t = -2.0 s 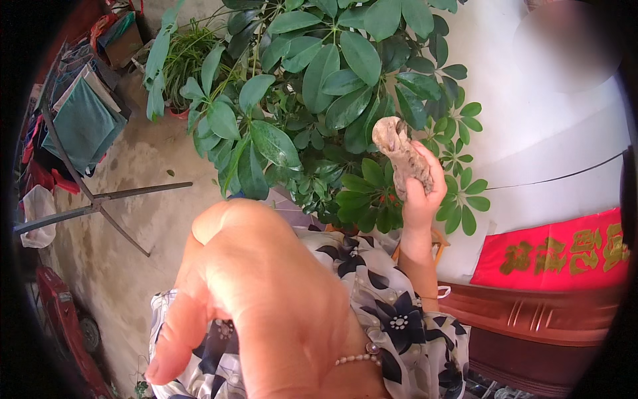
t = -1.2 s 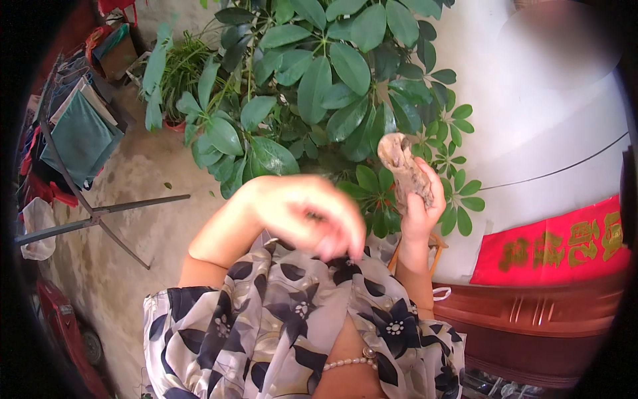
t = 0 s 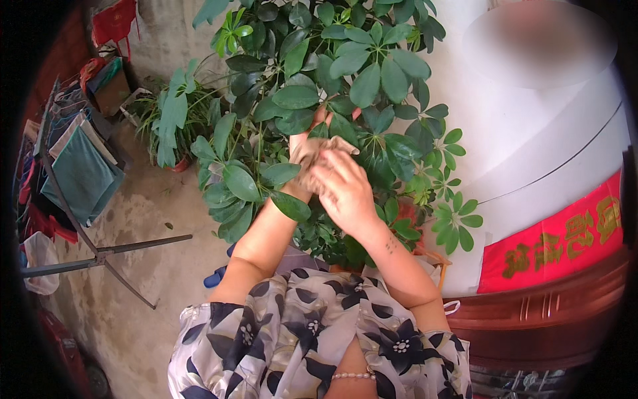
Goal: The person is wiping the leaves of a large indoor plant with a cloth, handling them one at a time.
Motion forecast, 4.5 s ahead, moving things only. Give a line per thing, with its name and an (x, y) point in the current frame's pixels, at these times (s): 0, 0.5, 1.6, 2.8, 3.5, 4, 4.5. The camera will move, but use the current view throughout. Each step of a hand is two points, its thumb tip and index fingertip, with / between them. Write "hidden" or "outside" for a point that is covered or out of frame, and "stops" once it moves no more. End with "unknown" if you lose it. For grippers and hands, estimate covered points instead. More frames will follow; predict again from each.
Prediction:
beige cleaning cloth: (319, 160) (398, 176) (322, 182) (383, 68) (319, 187) (316, 163) (319, 195)
left hand: (303, 106)/(336, 97) (297, 98)/(299, 86) (288, 83)/(334, 83) (282, 79)/(349, 78) (284, 92)/(319, 87) (294, 115)/(330, 122) (272, 99)/(278, 97)
right hand: (326, 189)/(317, 168) (413, 197)/(413, 167) (341, 195)/(334, 172) (388, 85)/(395, 64) (333, 200)/(327, 174) (328, 193)/(323, 169) (341, 208)/(324, 179)

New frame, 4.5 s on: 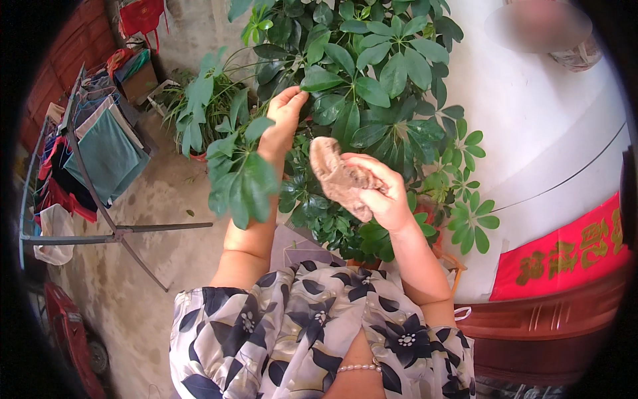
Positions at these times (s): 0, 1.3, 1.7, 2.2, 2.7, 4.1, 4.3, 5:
beige cleaning cloth: (341, 178) (397, 118) (409, 112) (306, 95) (395, 123) (371, 127) (393, 124) (376, 96)
left hand: (303, 90)/(309, 89) (336, 55)/(344, 46) (317, 64)/(341, 61) (309, 101)/(330, 97) (308, 58)/(335, 48) (336, 70)/(349, 68) (308, 99)/(322, 96) (315, 90)/(359, 111)
right hand: (360, 192)/(346, 163) (400, 116)/(407, 102) (424, 126)/(425, 95) (302, 130)/(302, 109) (408, 143)/(411, 109) (381, 145)/(397, 113) (400, 137)/(415, 104) (390, 118)/(383, 94)

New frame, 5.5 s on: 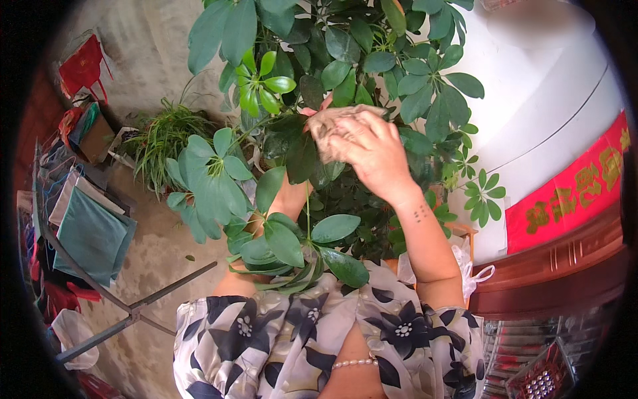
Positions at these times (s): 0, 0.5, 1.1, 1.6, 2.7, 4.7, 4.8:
beige cleaning cloth: (337, 128) (336, 107) (379, 112) (387, 115) (362, 65) (381, 176) (392, 172)
left hand: (329, 119)/(346, 108) (324, 118)/(346, 101) (307, 105)/(320, 92) (341, 91)/(324, 50) (262, 80)/(323, 63) (308, 208)/(323, 197) (300, 210)/(313, 198)
right hand: (353, 153)/(337, 139) (357, 116)/(350, 101) (400, 133)/(392, 105) (407, 128)/(402, 100) (384, 66)/(389, 40) (417, 169)/(409, 152) (427, 163)/(420, 147)

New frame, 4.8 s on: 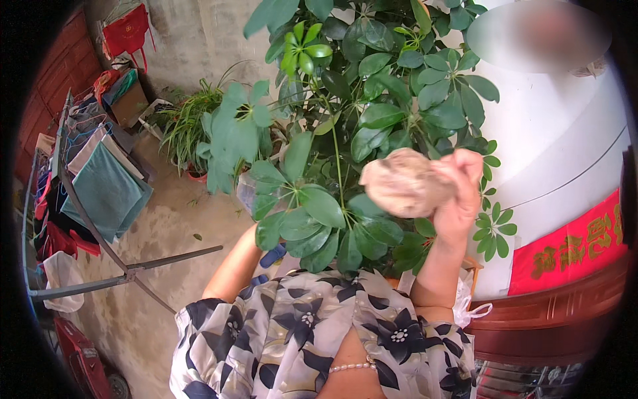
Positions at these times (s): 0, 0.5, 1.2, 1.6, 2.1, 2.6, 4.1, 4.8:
beige cleaning cloth: (406, 184) (395, 190) (448, 175) (466, 186) (472, 184) (492, 98) (429, 95) (397, 33)
left hand: (313, 208)/(328, 200) (297, 198)/(292, 156) (406, 95)/(410, 98) outside/(338, 8) outside/(371, 6) (339, 12)/(403, 34) outside/(405, 31) outside/(408, 24)
right hand: (441, 181)/(437, 164) (421, 156)/(419, 145) (454, 182)/(458, 159) (472, 194)/(470, 173) (478, 197)/(472, 172) (459, 106)/(487, 72) (435, 95)/(426, 80) (380, 48)/(407, 23)

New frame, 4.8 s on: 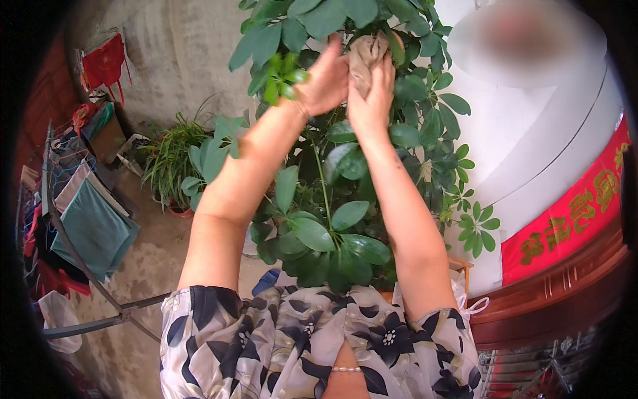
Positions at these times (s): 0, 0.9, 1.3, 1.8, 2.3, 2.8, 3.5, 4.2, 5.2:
beige cleaning cloth: (366, 60) (390, 101) (340, 114) (356, 101) (379, 82) (335, 122) (366, 165) (400, 188) (413, 210)
left hand: (324, 29)/(375, 49) (288, 36)/(358, 44) (294, 37)/(365, 54) (324, 37)/(367, 60) (360, 68)/(374, 75) (313, 42)/(360, 56) (378, 35)/(388, 31) (413, 29)/(389, 16) (415, 26)/(418, 38)
right hand: (351, 76)/(374, 49) (418, 88)/(410, 75) (344, 116)/(342, 94) (357, 97)/(367, 73) (377, 66)/(392, 56) (334, 122)/(328, 105) (377, 161)/(360, 141) (411, 187)/(397, 158) (424, 205)/(415, 177)

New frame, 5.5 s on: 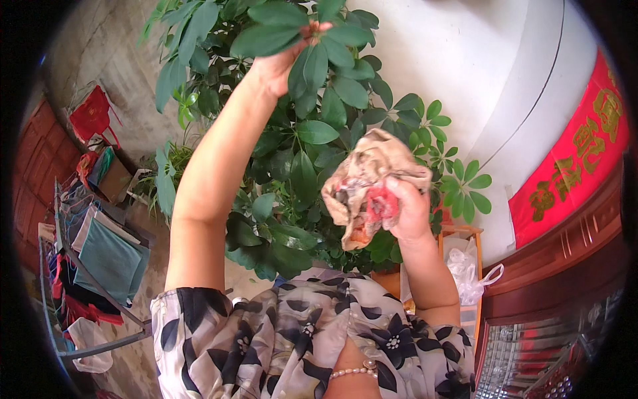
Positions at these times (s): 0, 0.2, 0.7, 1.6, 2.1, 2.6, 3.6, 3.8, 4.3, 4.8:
beige cleaning cloth: (371, 186) (409, 161) (295, 126) (319, 128) (291, 149) (290, 180) (307, 151) (287, 177) (356, 194) (374, 176)
left hand: (312, 20)/(338, 25) (301, 45)/(331, 43) (297, 112)/(335, 94) (279, 115)/(332, 100) (264, 117)/(319, 101) (255, 115)/(315, 95) (274, 117)/(331, 110) (252, 116)/(320, 105) (258, 121)/(294, 102) (323, 197)/(293, 117)
right hand: (393, 178)/(380, 152) (444, 163)/(434, 140) (282, 176)/(286, 124) (302, 141)/(325, 96) (278, 178)/(289, 133) (270, 213)/(271, 172) (282, 173)/(284, 141) (264, 222)/(261, 184) (366, 185)/(365, 173) (375, 159)/(373, 153)

